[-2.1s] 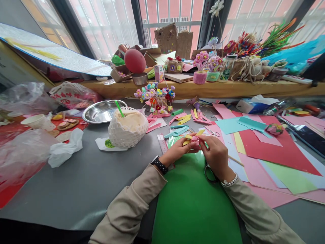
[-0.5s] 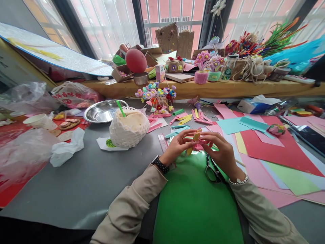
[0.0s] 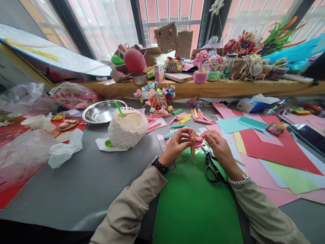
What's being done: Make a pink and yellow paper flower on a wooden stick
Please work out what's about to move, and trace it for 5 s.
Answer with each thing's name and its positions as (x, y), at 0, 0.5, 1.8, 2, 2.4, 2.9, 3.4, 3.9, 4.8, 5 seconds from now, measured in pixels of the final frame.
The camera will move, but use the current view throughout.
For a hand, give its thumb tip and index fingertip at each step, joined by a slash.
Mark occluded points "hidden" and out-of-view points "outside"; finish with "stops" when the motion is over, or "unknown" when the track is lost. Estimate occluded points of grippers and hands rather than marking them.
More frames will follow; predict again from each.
left hand: (195, 143)/(192, 132) (198, 144)/(196, 129) (199, 145)/(195, 139) (199, 145)/(195, 139) (198, 143)/(194, 139) (197, 142)/(194, 138) (195, 141)/(193, 137) (197, 143)/(194, 138) (189, 138)/(190, 137) (186, 138)/(188, 139)
right hand: (204, 136)/(200, 139) (201, 139)/(201, 139) (201, 139)/(202, 139) (201, 139)/(202, 139) (201, 139)/(202, 139) (203, 138)/(203, 139) (202, 137)/(202, 137) (202, 138)/(202, 138) (216, 132)/(209, 130) (210, 133)/(202, 131)

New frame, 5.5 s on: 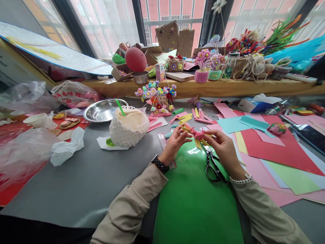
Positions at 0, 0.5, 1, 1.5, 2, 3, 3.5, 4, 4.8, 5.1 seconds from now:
pink and yellow paper flower: (197, 136) (191, 136) (195, 149) (196, 144) (196, 143) (195, 142) (195, 142) (193, 142) (189, 147) (190, 145)
left hand: (187, 131)/(187, 124) (190, 135)/(189, 131) (197, 145)/(197, 137) (196, 144)/(199, 141) (200, 150)/(199, 146) (200, 150)/(198, 147) (200, 150)/(198, 147) (192, 134)/(191, 130) (191, 142)/(189, 144) (191, 142)/(190, 143)
right hand: (204, 136)/(203, 134) (202, 140)/(200, 138) (200, 147)/(195, 135) (202, 143)/(203, 140) (202, 141)/(203, 139) (202, 141)/(202, 137) (203, 141)/(199, 136) (202, 141)/(197, 135) (197, 145)/(192, 140) (197, 145)/(193, 139)

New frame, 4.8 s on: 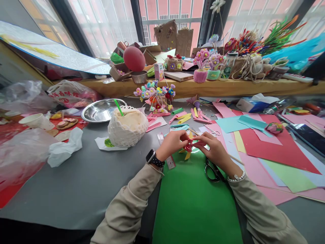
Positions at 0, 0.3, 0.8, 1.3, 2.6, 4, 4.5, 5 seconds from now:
left hand: (190, 141)/(188, 144) (190, 142)/(189, 143) (187, 142)/(190, 143) (187, 143)/(187, 144) (196, 137)/(191, 140) (196, 135)/(194, 137) stops
right hand: (196, 145)/(191, 140) (196, 145)/(192, 139) (194, 146)/(193, 136) (193, 147)/(191, 144) (199, 143)/(197, 136) (202, 143)/(197, 138) (202, 142)/(201, 142) (201, 142)/(200, 142)

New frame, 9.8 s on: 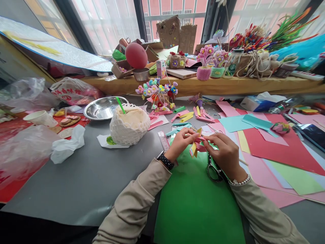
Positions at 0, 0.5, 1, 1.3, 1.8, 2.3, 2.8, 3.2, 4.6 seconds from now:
pink and yellow paper flower: (197, 143) (196, 142) (200, 132) (201, 134) (200, 138) stops
right hand: (206, 141)/(204, 140) (205, 144)/(200, 143) (210, 132)/(206, 135) (207, 136)/(202, 136) stops

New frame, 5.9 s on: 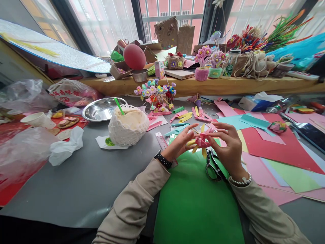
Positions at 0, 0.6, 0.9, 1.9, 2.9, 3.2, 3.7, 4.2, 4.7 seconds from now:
pink and yellow paper flower: (201, 140) (199, 137) (199, 137) (191, 142) (189, 149) (189, 149) (190, 147) (191, 145) (192, 145)
thin wooden stick: hidden hidden hidden (208, 144) (208, 147) (206, 147) (208, 146) (213, 147) (230, 145)
left hand: (196, 133)/(200, 127) (200, 143)/(200, 130) (200, 144)/(199, 130) (191, 142)/(193, 135) (190, 136)/(190, 137) (194, 148)/(194, 148) (192, 145)/(193, 144) (193, 143)/(194, 143) (195, 143)/(195, 144)
right hand: (208, 137)/(205, 134) (203, 144)/(202, 130) (203, 142)/(202, 131) (205, 138)/(205, 140) (198, 147)/(195, 146) (196, 148)/(194, 147) (196, 146)/(194, 146) (197, 144)/(194, 143) (198, 144)/(194, 142)

